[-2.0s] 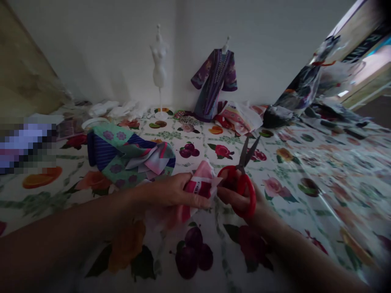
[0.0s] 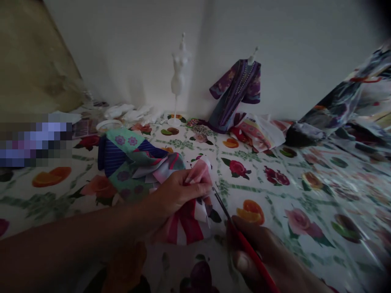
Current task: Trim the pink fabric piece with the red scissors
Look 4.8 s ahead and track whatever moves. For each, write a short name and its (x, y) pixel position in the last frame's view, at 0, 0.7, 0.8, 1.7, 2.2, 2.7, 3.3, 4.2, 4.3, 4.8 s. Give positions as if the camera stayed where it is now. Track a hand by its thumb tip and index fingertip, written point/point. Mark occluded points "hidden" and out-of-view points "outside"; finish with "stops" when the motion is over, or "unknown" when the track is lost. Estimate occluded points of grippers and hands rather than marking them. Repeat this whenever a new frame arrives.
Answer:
left hand: (217, 185)/(208, 192) (217, 190)/(210, 198) stops
right hand: (229, 249)/(228, 244) (229, 244)/(222, 232) (230, 244)/(223, 232) (225, 238)/(235, 263) unknown

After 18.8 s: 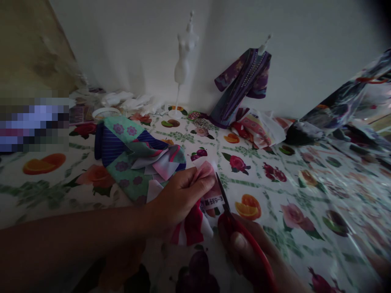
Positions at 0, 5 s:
pink and white fabric piece: (197, 203) (189, 201)
left hand: (219, 175)/(209, 189) (215, 183)/(203, 190)

